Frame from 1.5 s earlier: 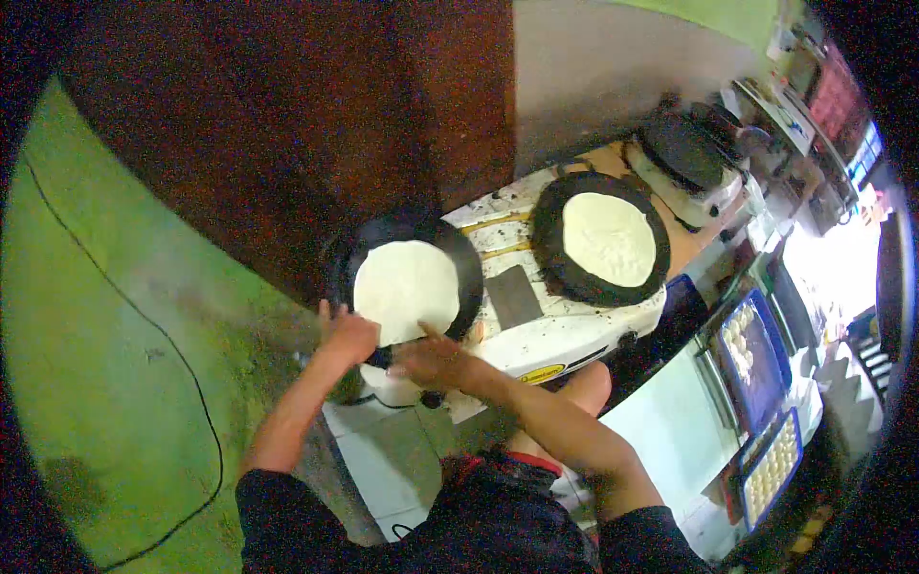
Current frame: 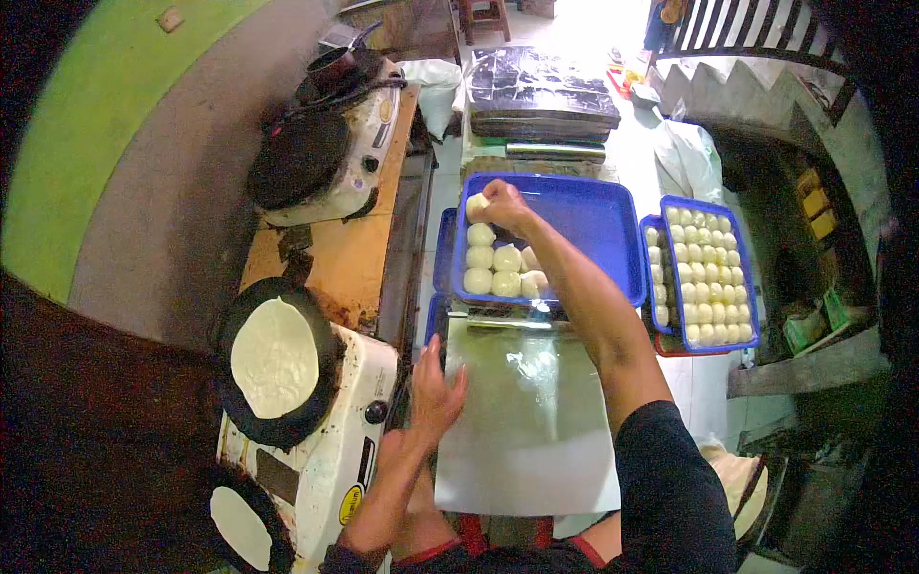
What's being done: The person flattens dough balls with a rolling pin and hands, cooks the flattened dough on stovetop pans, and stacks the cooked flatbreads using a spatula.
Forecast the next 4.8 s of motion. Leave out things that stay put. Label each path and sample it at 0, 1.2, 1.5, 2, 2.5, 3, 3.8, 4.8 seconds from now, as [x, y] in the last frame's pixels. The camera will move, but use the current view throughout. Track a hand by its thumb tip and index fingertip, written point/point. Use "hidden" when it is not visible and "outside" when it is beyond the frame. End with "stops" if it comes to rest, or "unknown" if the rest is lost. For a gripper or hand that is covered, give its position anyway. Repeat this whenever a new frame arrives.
metal rolling pin: [510, 321] [510, 321] [510, 321] [510, 321] [543, 436] [534, 433] [544, 419] [544, 398]
clear plastic sheet: [526, 416] [577, 418] [574, 428] [541, 419] stops
piece of white dough: [478, 207] [532, 420] [534, 436] [547, 434] stops
left hand: [461, 371]/[431, 340] [533, 426]/[534, 417] [509, 471]/[509, 468] [495, 508]/[504, 500] [495, 512]/[503, 503] [493, 509]/[499, 504] [490, 509]/[499, 507] [497, 512]/[501, 505]
right hand: [468, 215]/[484, 201] [492, 439]/[516, 393] [510, 464]/[527, 424] [587, 357]/[580, 328] [532, 448]/[529, 426] [525, 440]/[521, 415] [519, 439]/[526, 409] [534, 413]/[560, 370]

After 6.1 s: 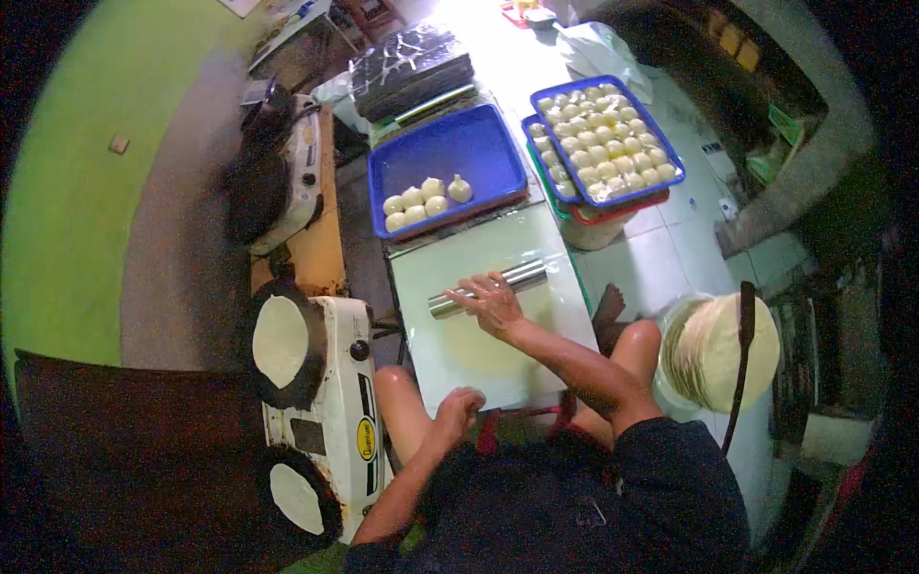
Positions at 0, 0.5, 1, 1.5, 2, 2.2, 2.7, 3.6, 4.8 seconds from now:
metal rolling pin: [488, 288] [455, 238] stops
long dark spatula: [741, 364] [741, 364] [701, 318] [355, 311] [264, 343] [301, 340] [354, 285] [537, 313] [756, 348]
round pale flatbread: [280, 340] [280, 340] [280, 340] [280, 340] [265, 352] [277, 348] [302, 345] [459, 279] [738, 344]
left hand: [478, 406]/[480, 402] [512, 306]/[496, 272] [476, 349]/[450, 316] [368, 426]/[351, 410] [364, 431]/[349, 419] [362, 431]/[349, 414] [288, 349]/[275, 345] [409, 365]/[421, 362] [699, 318]/[689, 318]
right hand: [474, 304]/[447, 290] [679, 304]/[708, 273] [690, 397]/[705, 379] [355, 327]/[344, 321] [277, 345]/[270, 342] [300, 352]/[286, 351] [363, 305]/[356, 297] [540, 361]/[520, 332] [759, 404]/[761, 401]

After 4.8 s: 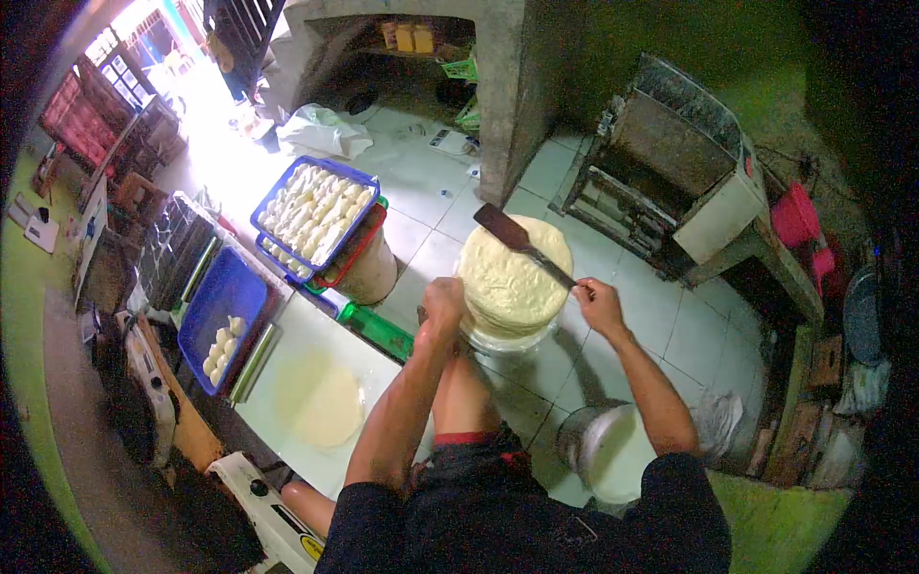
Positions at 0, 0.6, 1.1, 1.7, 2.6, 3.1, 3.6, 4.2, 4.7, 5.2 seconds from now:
long dark spatula: [534, 254] [515, 269] stops
clear plastic sheet: [319, 395] [319, 395] [220, 342] [227, 342] [227, 342] [227, 342] [227, 342] [227, 342] [227, 358] [288, 402]
piece of white dough: [320, 399] [320, 399] [320, 399] [321, 402] [307, 492] [166, 527] [219, 516] [210, 523] stops
left hand: [457, 281]/[451, 287] [331, 452]/[324, 447] [181, 357]/[168, 350] [282, 394]/[277, 387] [267, 503]/[279, 500] [176, 552]/[181, 549] [204, 527]/[197, 527] [209, 549]/[212, 550] [217, 417]/[231, 421] [253, 469]/[240, 483]
right hand: [573, 289]/[576, 285] [415, 394]/[408, 386] [281, 358]/[288, 359] [298, 370]/[296, 356] [251, 486]/[236, 482] [174, 518]/[165, 520] [210, 519]/[198, 510] [244, 554]/[243, 546] [249, 341]/[258, 341] [240, 335]/[240, 321]

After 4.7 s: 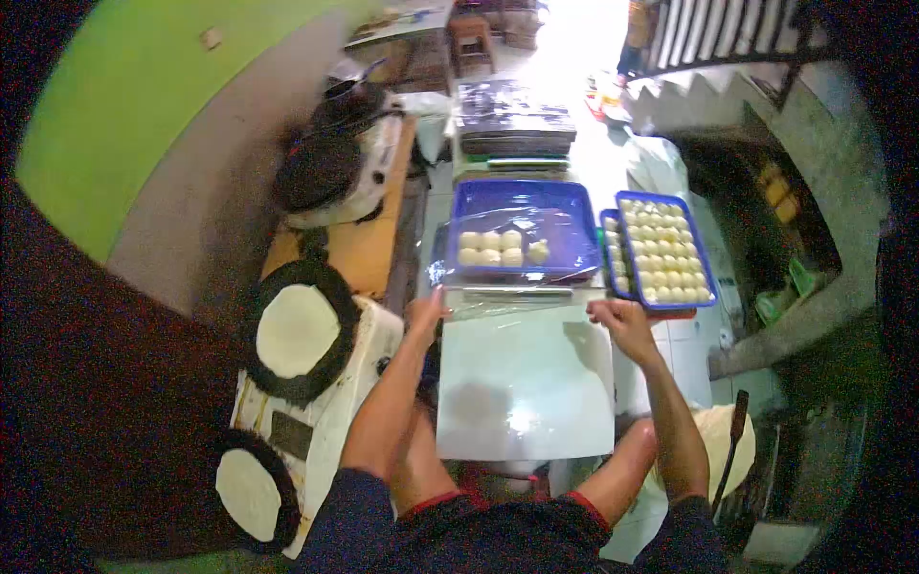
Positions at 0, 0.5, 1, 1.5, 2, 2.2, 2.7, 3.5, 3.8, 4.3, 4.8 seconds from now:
metal rolling pin: [517, 293] [517, 293] [517, 293] [517, 293] [517, 293] [517, 293] [510, 315] [521, 349] [522, 355] [524, 364] [526, 357]
clear plastic sheet: [514, 265] [531, 363] [535, 366] [530, 307] [551, 328] [535, 374] [528, 378] stops
piece of white dough: [537, 253] [536, 251] [550, 301] [522, 379] [518, 379] [522, 372] stops
left hand: [443, 288]/[440, 301] [433, 370]/[394, 358] [457, 285]/[452, 287] [507, 291]/[499, 287] [508, 348]/[501, 339] [513, 410]/[509, 405] [503, 454]/[509, 444] [501, 456]/[508, 451] [500, 457]/[508, 452] [500, 460]/[507, 455] [502, 465]/[509, 448]
right hand: [594, 305]/[588, 308] [533, 260]/[542, 249] [546, 308]/[547, 290] [487, 381]/[510, 345] [489, 377]/[510, 335] [568, 352]/[584, 325] [499, 337]/[492, 307] [500, 363]/[502, 338] [503, 359]/[508, 338] [510, 371]/[510, 347] [521, 350]/[521, 352]

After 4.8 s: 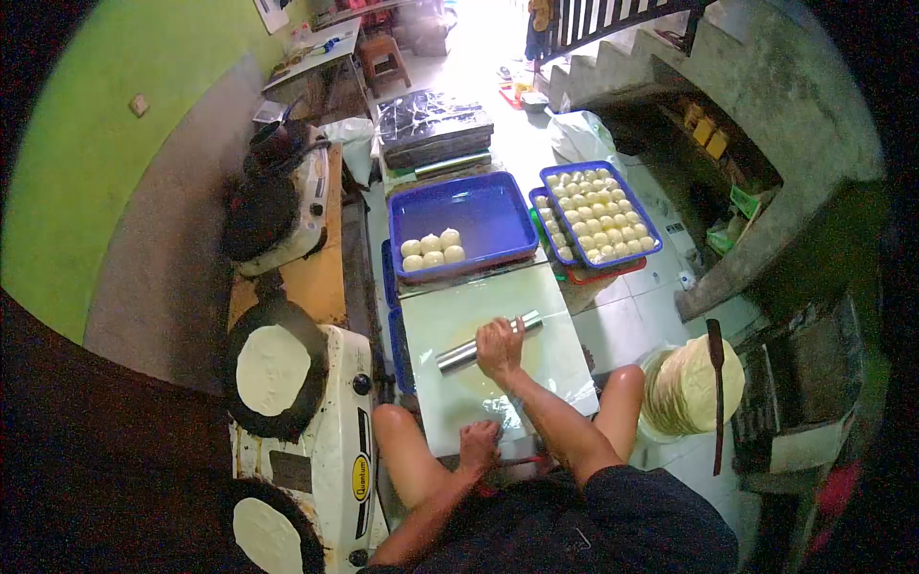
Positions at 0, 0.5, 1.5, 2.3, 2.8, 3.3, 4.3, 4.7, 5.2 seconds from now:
metal rolling pin: [490, 342] [488, 348] [472, 287] stops
long dark spatula: [719, 395] [719, 395] [719, 395] [507, 359] [328, 506] [265, 544] [328, 510] [737, 405] [741, 442]
round pale flatbread: [267, 537] [267, 537] [267, 537] [267, 537] [267, 537] [256, 556] [267, 520] [726, 332] [725, 394]
left hand: [496, 448]/[498, 431] [491, 441]/[495, 433] [497, 362]/[480, 335] [435, 433]/[408, 414] [386, 523]/[375, 515] [378, 533]/[370, 524] [220, 547]/[209, 539] [599, 390]/[600, 383] [693, 356]/[688, 371]
right hand: [481, 335]/[483, 338] [470, 364]/[450, 338] [518, 304]/[522, 270] [580, 429]/[568, 413] [355, 512]/[335, 513] [290, 532]/[273, 532] [362, 525]/[340, 518] [745, 450]/[750, 432] [750, 470]/[751, 460]

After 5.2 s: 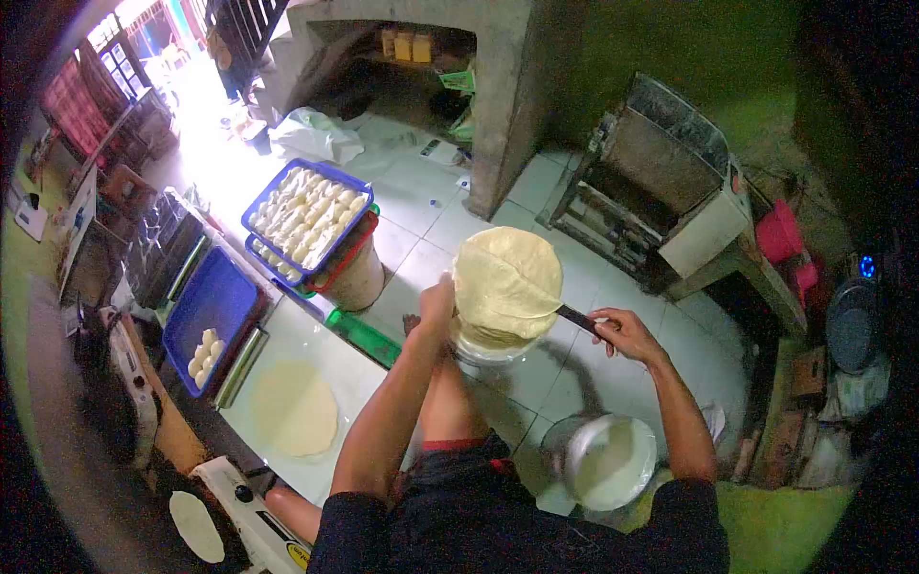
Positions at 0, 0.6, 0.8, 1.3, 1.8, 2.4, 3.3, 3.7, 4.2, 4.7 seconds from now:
long dark spatula: [563, 311] [519, 284] [514, 278] [514, 278] [514, 278] [514, 278] hidden hidden hidden hidden
clear plastic sheet: [299, 402] [299, 402] [299, 402] [305, 403] [197, 337] [211, 336] stops
piece of white dough: [294, 408] [294, 408] [294, 408] [294, 408] [294, 408] [300, 415] [305, 525] outside outside outside
left hand: [445, 274]/[458, 287] [448, 292]/[443, 297] [389, 348]/[385, 346] [296, 437]/[286, 431] [177, 359]/[164, 350] [265, 411]/[259, 407] [283, 548]/[292, 533] unknown
right hand: [596, 332]/[591, 320] [567, 321]/[569, 321] [558, 330]/[570, 306] [370, 399]/[365, 391] [259, 371]/[263, 372] [275, 379]/[271, 372] [265, 531]/[254, 532] outside outside outside

